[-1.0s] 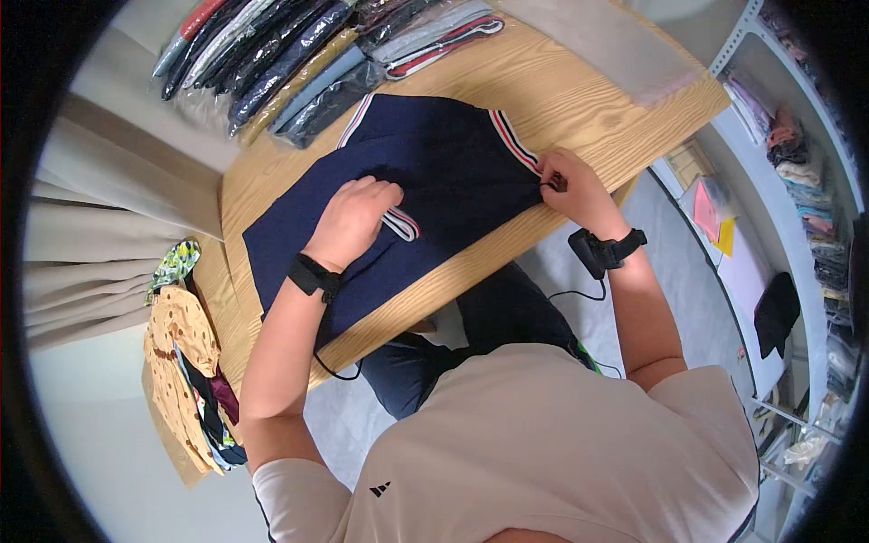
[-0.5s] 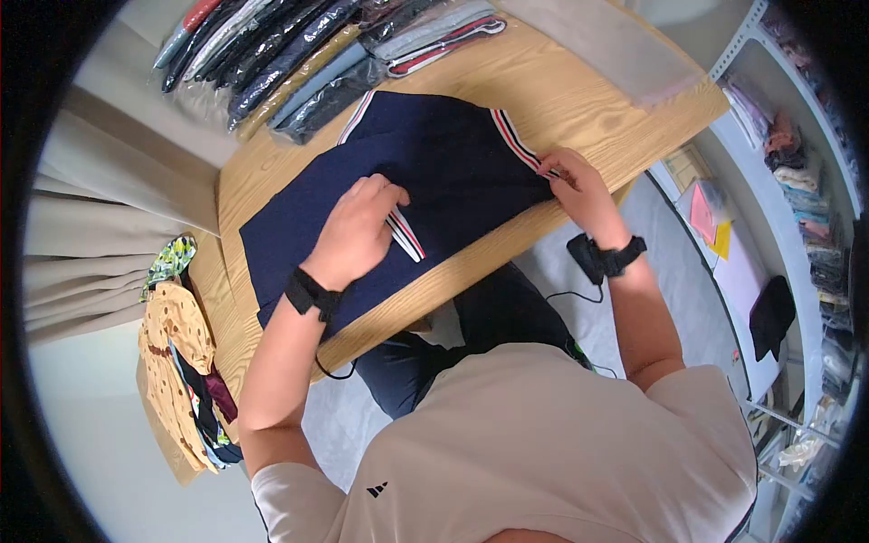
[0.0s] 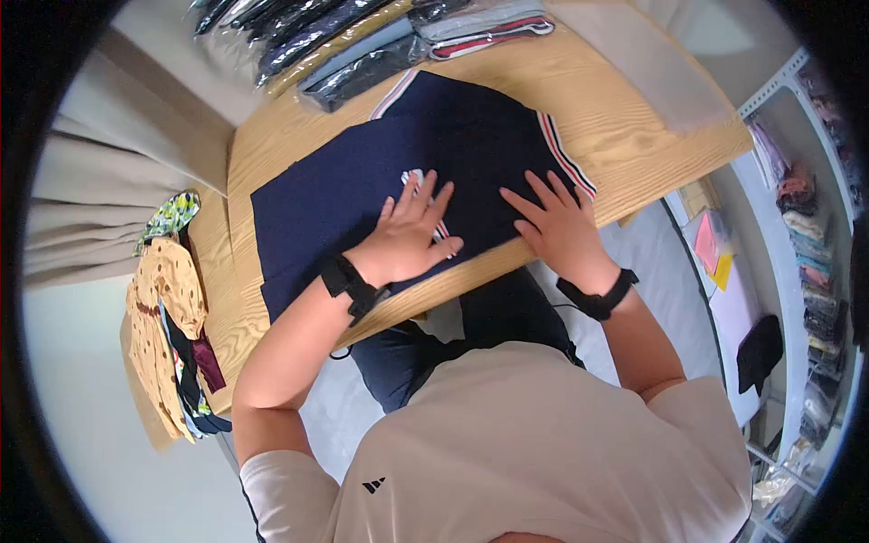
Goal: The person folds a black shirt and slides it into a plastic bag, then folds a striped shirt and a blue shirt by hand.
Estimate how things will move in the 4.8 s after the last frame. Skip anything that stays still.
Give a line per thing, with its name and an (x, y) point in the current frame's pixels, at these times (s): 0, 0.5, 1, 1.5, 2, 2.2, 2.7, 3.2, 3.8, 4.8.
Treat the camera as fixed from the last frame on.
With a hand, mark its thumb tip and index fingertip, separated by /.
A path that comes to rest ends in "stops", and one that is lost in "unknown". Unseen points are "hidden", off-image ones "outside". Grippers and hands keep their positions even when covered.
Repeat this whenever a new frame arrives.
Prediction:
navy shirt with striped trim: (407, 193) (378, 213) (395, 208) (394, 198) (398, 232) (396, 231) (417, 205) (428, 204) (431, 203) (426, 216)
left hand: (455, 241)/(443, 187) (239, 239)/(228, 200) (270, 213)/(265, 191) (255, 209)/(248, 199) (274, 305)/(279, 295) (274, 289)/(284, 266) (485, 153)/(476, 131) (513, 182)/(517, 164) (448, 147)/(449, 161) (380, 148)/(385, 154)
right hand: (521, 224)/(509, 191) (520, 89)/(506, 59) (419, 97)/(423, 74) (448, 49)/(459, 53) (529, 126)/(523, 124) (523, 127)/(508, 122) (523, 110)/(494, 92) (538, 105)/(507, 96) (532, 103)/(521, 101) (451, 212)/(443, 168)

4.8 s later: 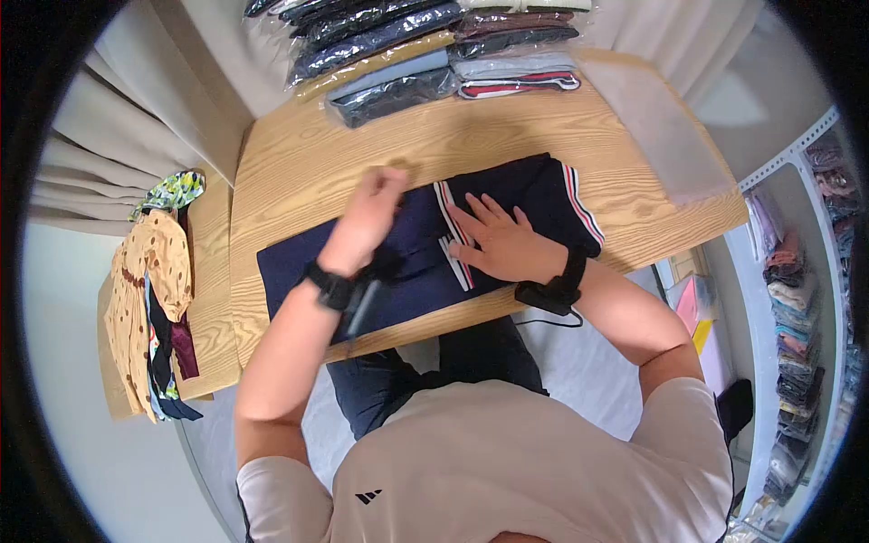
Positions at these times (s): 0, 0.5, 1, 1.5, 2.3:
navy shirt with striped trim: (428, 251) (417, 259) (405, 267) (397, 268) (323, 304)
left hand: (399, 178)/(402, 184) (264, 316)/(250, 304) (275, 296)/(268, 297) (271, 293)/(274, 288) (175, 300)/(192, 270)
right hand: (454, 252)/(453, 208) (466, 195)/(482, 159) (441, 249)/(447, 202) (430, 278)/(430, 239) (358, 333)/(349, 291)

